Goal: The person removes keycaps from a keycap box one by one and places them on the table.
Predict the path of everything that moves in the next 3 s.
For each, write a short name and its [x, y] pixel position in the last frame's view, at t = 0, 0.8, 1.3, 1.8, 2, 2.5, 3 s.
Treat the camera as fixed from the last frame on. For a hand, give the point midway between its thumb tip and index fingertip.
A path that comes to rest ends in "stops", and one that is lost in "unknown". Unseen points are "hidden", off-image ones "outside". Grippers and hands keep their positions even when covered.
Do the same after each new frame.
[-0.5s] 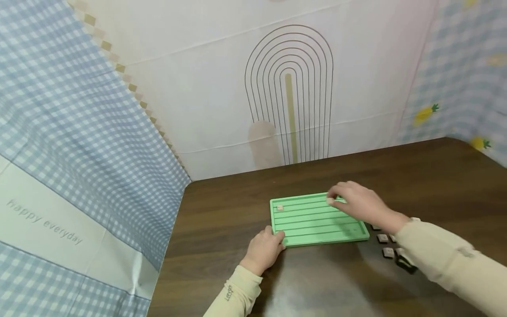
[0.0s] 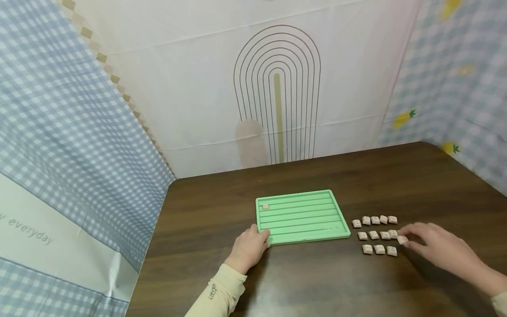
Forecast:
small cream keycap: [265, 207] [265, 207] [265, 207] [265, 205] [276, 202] [308, 194] [406, 231]
right hand: [399, 240] [399, 227] [302, 198] [265, 205] [265, 206] [308, 196] [404, 232]

